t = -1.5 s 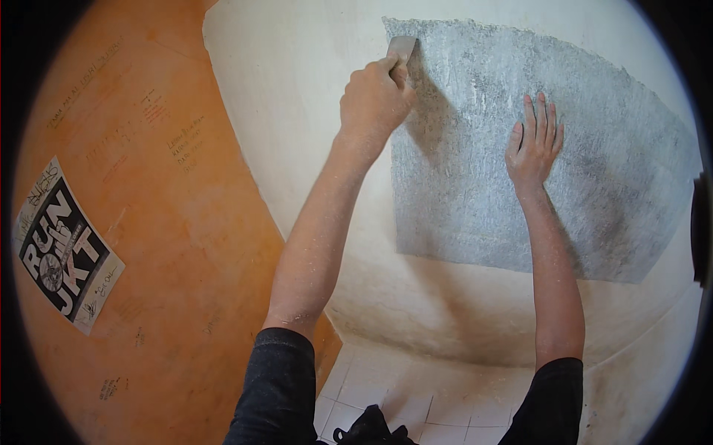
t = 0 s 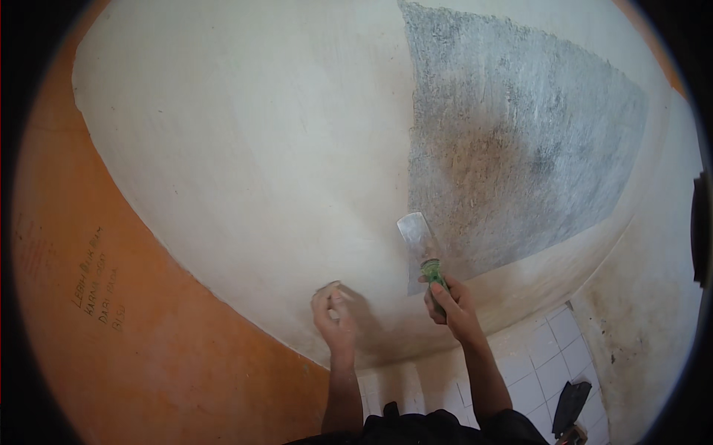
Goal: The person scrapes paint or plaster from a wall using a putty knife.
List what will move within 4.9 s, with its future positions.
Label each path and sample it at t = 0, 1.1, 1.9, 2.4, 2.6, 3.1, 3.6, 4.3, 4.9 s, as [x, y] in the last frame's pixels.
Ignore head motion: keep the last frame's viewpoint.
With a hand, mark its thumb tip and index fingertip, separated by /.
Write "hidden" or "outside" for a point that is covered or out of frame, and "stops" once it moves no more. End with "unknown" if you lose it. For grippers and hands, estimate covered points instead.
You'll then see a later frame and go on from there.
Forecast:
putty knife with green handle: [428, 259] [448, 176] [438, 186] [449, 201] [440, 254] [422, 247] [424, 255] [428, 248] [425, 245]
left hand: [340, 293]/[340, 285] [326, 297]/[324, 294] [327, 298]/[322, 293] [325, 299]/[322, 296] stops
right hand: [436, 281]/[424, 291] [450, 207]/[443, 228] [443, 195]/[428, 213] [466, 208]/[444, 243] [452, 256]/[435, 285] [438, 258]/[420, 289] [439, 262]/[419, 293] [442, 253]/[420, 283] [441, 245]/[419, 275]

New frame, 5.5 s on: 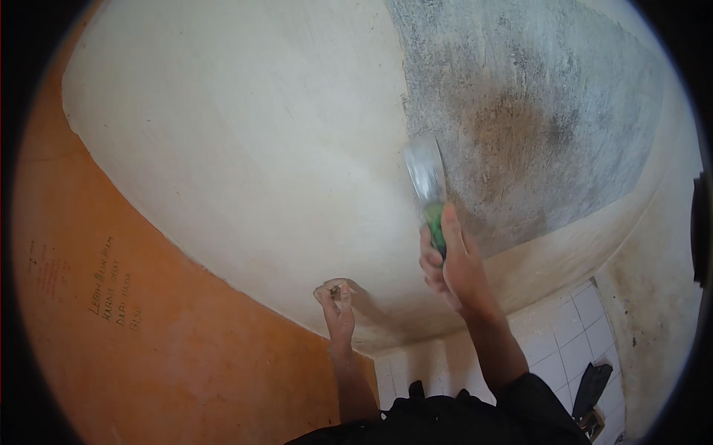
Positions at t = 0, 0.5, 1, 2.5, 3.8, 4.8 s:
putty knife with green handle: [432, 200] [433, 215] [430, 182] [433, 198] [433, 176] [427, 138]
right hand: [447, 204]/[426, 242] [449, 215]/[429, 253] [450, 198]/[427, 238] [450, 193]/[428, 234] [455, 184]/[427, 210] [451, 136]/[425, 179]

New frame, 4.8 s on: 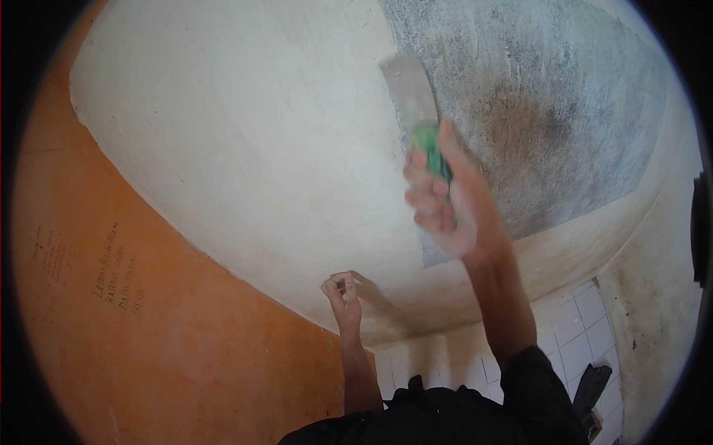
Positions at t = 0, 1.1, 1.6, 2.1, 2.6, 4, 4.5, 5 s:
putty knife with green handle: [423, 126] [426, 166] [424, 138] [427, 134] [429, 148] [422, 118] [406, 31] [440, 122]
left hand: [349, 278]/[348, 277] [352, 278]/[350, 274] [349, 245]/[319, 228] [347, 238]/[326, 219] unknown
right hand: [448, 124]/[421, 166] [449, 150]/[426, 188] [451, 141]/[424, 181] [450, 136]/[423, 175] [448, 127]/[424, 169] [444, 108]/[420, 148] [431, 40]/[405, 78] [466, 112]/[442, 151]

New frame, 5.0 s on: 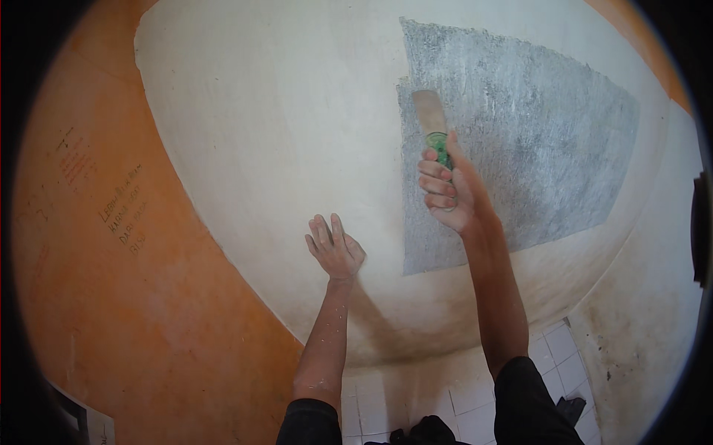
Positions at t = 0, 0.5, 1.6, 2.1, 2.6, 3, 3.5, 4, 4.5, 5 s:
putty knife with green handle: [436, 135] [426, 111] [414, 127] [422, 92] [412, 111] [419, 116] [409, 148] [417, 144] [418, 115] [420, 129]
left hand: [345, 236]/[331, 215] [345, 233]/[331, 212] [343, 236]/[330, 215] [347, 235]/[334, 214] [345, 239]/[333, 218] [342, 238]/[328, 217] [409, 166]/[418, 180] [410, 147]/[430, 150] [404, 126]/[432, 127] [404, 132]/[432, 134]
right hand: [455, 130]/[435, 155] [439, 113]/[421, 137] [434, 113]/[415, 136] [441, 90]/[419, 110] [425, 99]/[407, 125] [436, 109]/[414, 138] [425, 146]/[409, 162] [509, 161]/[513, 138] [507, 160]/[507, 139] unknown

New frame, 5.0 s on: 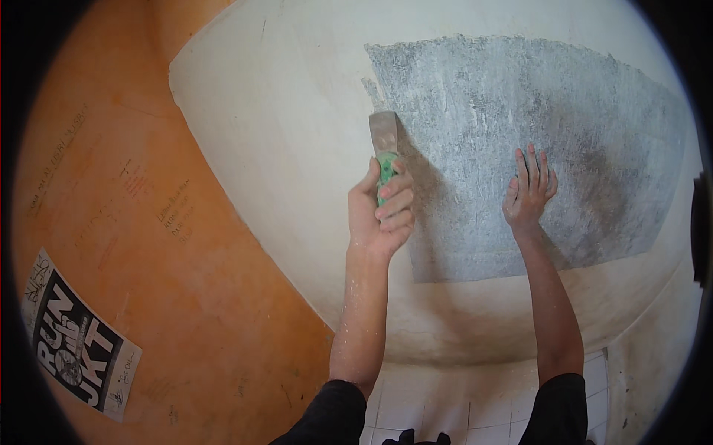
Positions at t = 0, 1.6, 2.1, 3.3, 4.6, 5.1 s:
putty knife with green handle: [387, 155] [381, 145] [375, 122] [377, 115] stops
left hand: [375, 158]/[394, 160] [371, 142]/[393, 143] [362, 130]/[387, 130] [367, 121]/[390, 121] [359, 125]/[381, 124] [365, 124]/[388, 119]

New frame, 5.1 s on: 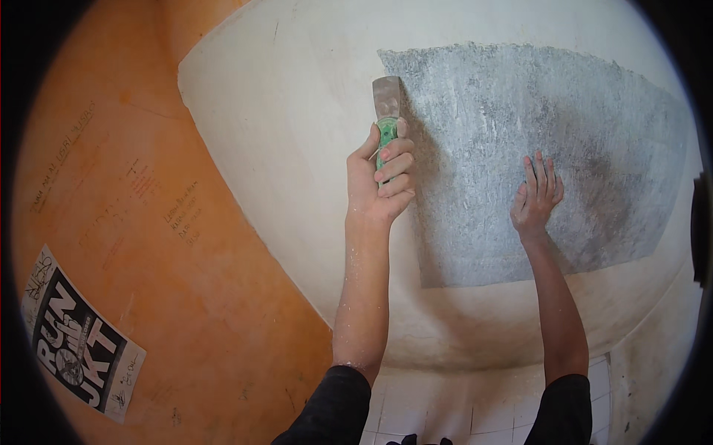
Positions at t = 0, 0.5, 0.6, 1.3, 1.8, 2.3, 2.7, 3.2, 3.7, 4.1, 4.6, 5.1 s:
putty knife with green handle: [388, 121] [385, 119] [371, 88] [393, 121] [384, 98] [392, 125] [385, 113] [383, 109] [386, 116] [376, 109] [373, 115] [364, 89]
left hand: [378, 129]/[401, 124] [373, 118]/[394, 116] [368, 100]/[389, 96] [388, 127]/[403, 125] [378, 108]/[396, 107] [377, 127]/[412, 116] [377, 120]/[406, 112] [374, 114]/[403, 112] [373, 114]/[404, 111] [366, 113]/[398, 109] [361, 113]/[395, 113] [354, 94]/[388, 100]

